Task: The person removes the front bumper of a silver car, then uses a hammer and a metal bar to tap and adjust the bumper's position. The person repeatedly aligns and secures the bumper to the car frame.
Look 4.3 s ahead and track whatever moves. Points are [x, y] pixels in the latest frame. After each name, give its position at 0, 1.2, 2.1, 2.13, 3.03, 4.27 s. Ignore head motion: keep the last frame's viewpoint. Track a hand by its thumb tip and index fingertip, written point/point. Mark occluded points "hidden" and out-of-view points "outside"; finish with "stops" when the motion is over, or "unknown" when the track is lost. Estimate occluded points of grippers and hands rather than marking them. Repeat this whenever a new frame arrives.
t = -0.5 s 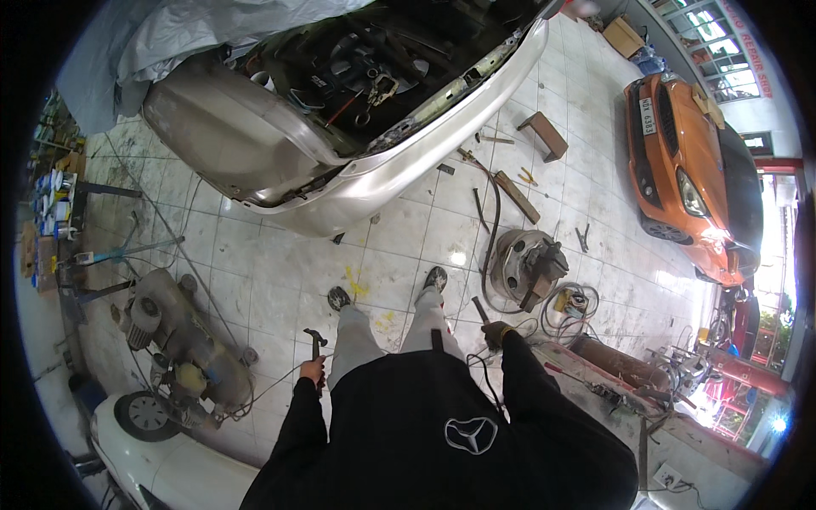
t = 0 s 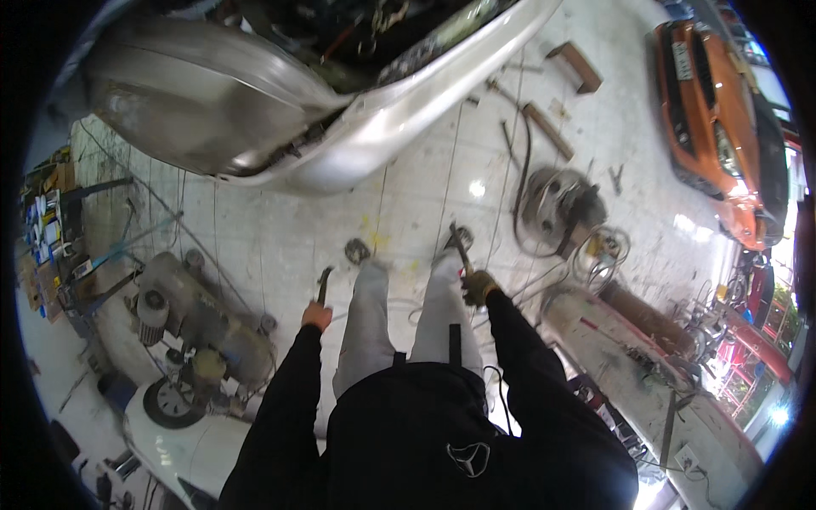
hammer: [323, 288] [385, 174] stops
flat metal bar: [462, 254] [412, 175] stops
left hand: [328, 308]/[318, 308] [354, 312]/[347, 310] outside outside outside unknown
right hand: [459, 273]/[461, 284] [513, 263]/[515, 259] [537, 279]/[534, 276] [535, 279]/[532, 274] [557, 298]/[553, 294] [605, 157]/[599, 160]

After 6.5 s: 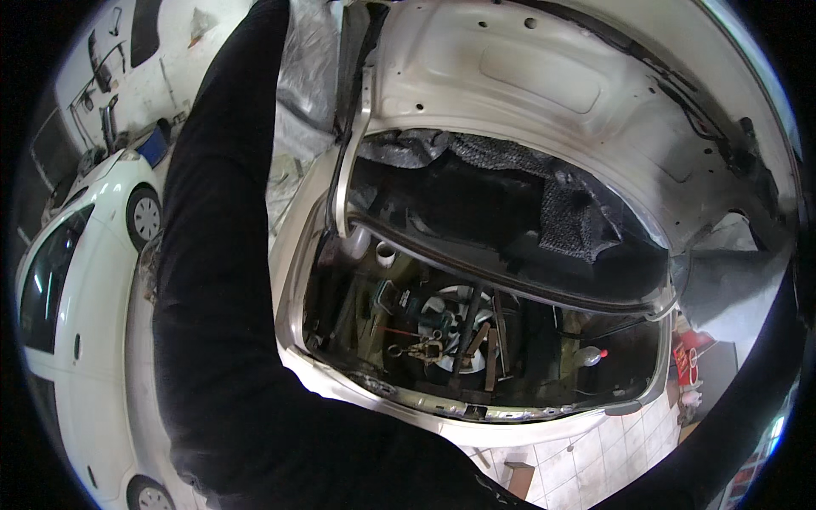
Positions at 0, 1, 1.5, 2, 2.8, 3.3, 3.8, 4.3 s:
silver-grey car cover: [309, 79] [303, 83] [308, 85] [498, 274] [742, 301] [752, 297] [751, 236] [687, 174]
silver car trunk lid: [548, 87] [540, 86] [573, 176] [573, 176] [679, 250] [737, 257] [750, 246] [716, 216]
left hand: outside [272, 7]/outside outside [430, 325]/[467, 284] [732, 343]/[729, 311] unknown

